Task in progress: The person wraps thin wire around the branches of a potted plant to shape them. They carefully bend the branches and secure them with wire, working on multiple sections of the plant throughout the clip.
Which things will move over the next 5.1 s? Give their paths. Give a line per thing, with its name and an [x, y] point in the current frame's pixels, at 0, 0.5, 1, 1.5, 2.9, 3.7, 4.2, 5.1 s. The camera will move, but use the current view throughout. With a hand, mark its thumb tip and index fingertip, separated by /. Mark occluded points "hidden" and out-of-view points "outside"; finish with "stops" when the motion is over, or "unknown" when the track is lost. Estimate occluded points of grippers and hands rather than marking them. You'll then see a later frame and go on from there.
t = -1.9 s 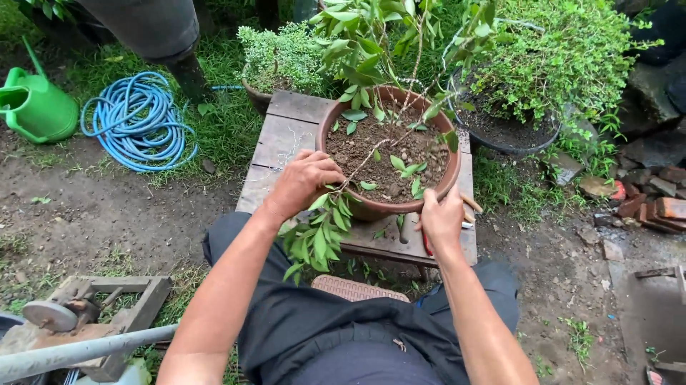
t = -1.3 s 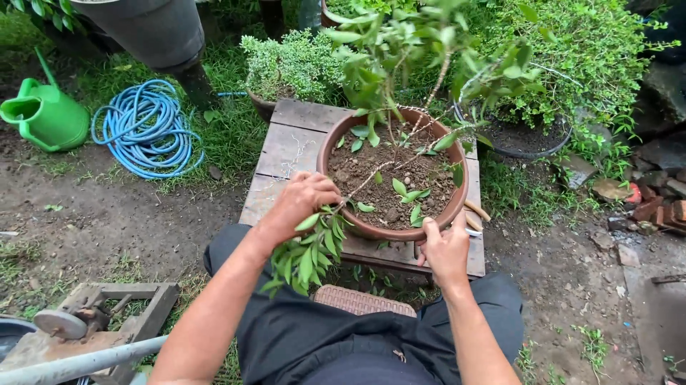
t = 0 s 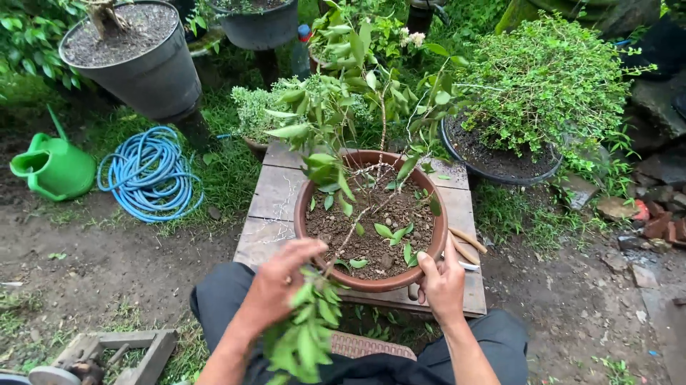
thin silver wire: [414, 112] [414, 112] [414, 112] [414, 112] [412, 133] [411, 137] [407, 142] [415, 141]
left hand: [306, 276]/[326, 247] [328, 205]/[343, 197] [387, 163]/[395, 141] [395, 159]/[399, 142] [397, 165]/[403, 157] [401, 169]/[404, 161] [396, 171]/[400, 160] [396, 171]/[398, 164]
right hand: [423, 255]/[440, 225] [425, 253]/[441, 227] [424, 251]/[444, 225] [423, 251]/[442, 226] [407, 158]/[413, 140] [407, 157]/[415, 133] [404, 156]/[410, 146] [442, 137]/[454, 100]

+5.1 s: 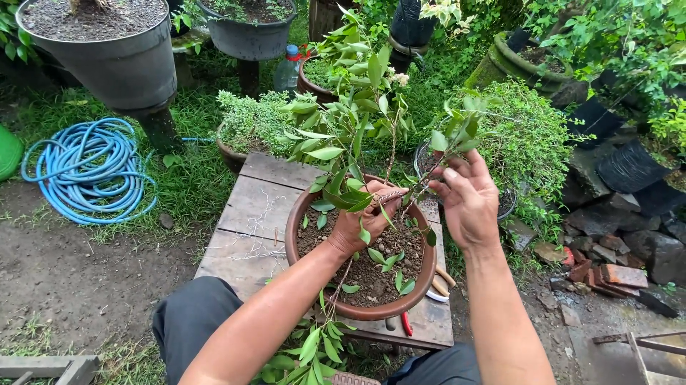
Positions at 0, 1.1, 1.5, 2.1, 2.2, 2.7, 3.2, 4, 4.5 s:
thin silver wire: [423, 173] [434, 185] [433, 188] [429, 182] [426, 182] [419, 180] [418, 173] [444, 137] [429, 136]
left hand: [403, 200]/[407, 194] [400, 202]/[399, 198] [403, 202]/[397, 197] [403, 201]/[404, 196] [401, 202]/[403, 197] [398, 200]/[401, 182] [409, 192]/[410, 169] [403, 195]/[409, 181] [405, 192]/[411, 184]
right hand: [451, 173]/[464, 140] [436, 192]/[434, 184] [435, 195]/[429, 186] [435, 179]/[439, 160] [433, 179]/[439, 160] [425, 185]/[438, 166] [426, 186]/[436, 162] [470, 108]/[460, 106] [447, 109]/[438, 112]

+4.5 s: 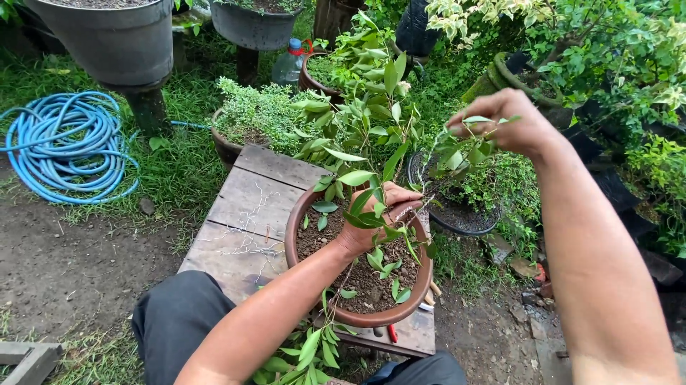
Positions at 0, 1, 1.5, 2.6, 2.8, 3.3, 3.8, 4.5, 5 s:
thin silver wire: [439, 150] [439, 185] [454, 196] [458, 224] [454, 218] [436, 193] [433, 180] [424, 160] [422, 157]
right hand: [462, 126]/[452, 127] [438, 184]/[443, 191] [447, 197]/[442, 202] [448, 224]/[445, 223] [446, 219]/[447, 218] [453, 197]/[447, 205] [441, 176]/[439, 181] [438, 164]/[435, 177] [425, 172]/[425, 167]

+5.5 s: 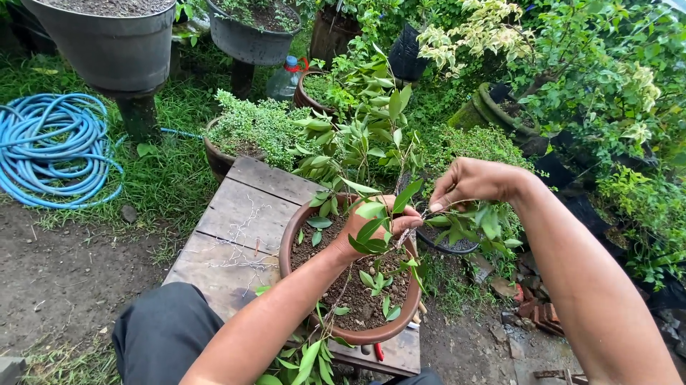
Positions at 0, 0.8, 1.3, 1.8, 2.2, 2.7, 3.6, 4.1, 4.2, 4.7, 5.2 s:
thin silver wire: [434, 209] [452, 232] [456, 240] [446, 228] [445, 225] [425, 203] [420, 181] [439, 206] [439, 210] [450, 224] [438, 211]
right hand: [434, 209]/[432, 211] [451, 238]/[449, 235] [454, 247]/[451, 243] [456, 233]/[454, 239] [459, 234]/[457, 238] [448, 205]/[439, 220] [431, 178]/[424, 179] [467, 209]/[455, 199] [456, 222]/[449, 211] [452, 233]/[465, 211] [435, 224]/[434, 217]

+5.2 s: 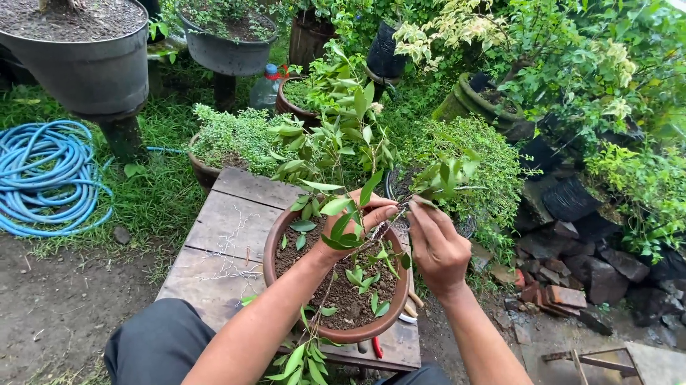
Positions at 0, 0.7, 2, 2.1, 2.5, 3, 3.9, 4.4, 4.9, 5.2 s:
leafy plant in round terracotta pot: [337, 259] [344, 259] [351, 259] [352, 259] [355, 262] [359, 261] [364, 261] stops
thin silver wire: [412, 203] [411, 201] [412, 203] [415, 203] [423, 204] [444, 216] [428, 210] [439, 216] [440, 209] [437, 208]

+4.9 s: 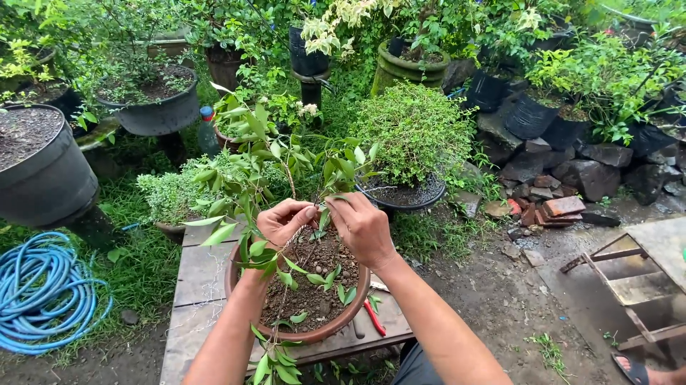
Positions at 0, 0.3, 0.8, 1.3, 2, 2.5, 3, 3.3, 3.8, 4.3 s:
leafy plant in round terracotta pot: [298, 262] [298, 262] [289, 268] [284, 268] stops
thin silver wire: [345, 195] [342, 195] [332, 198] [337, 198] [302, 189] [297, 185] [287, 178] [304, 178] [314, 184] [314, 184]
right hand: [329, 205]/[327, 204] [333, 204]/[330, 204] [334, 203]/[329, 200] [337, 202]/[336, 205] [316, 183]/[320, 188] [313, 176]/[314, 188] [293, 181]/[304, 177] [303, 173]/[306, 173] [320, 102]/[295, 93] [321, 134]/[302, 125]

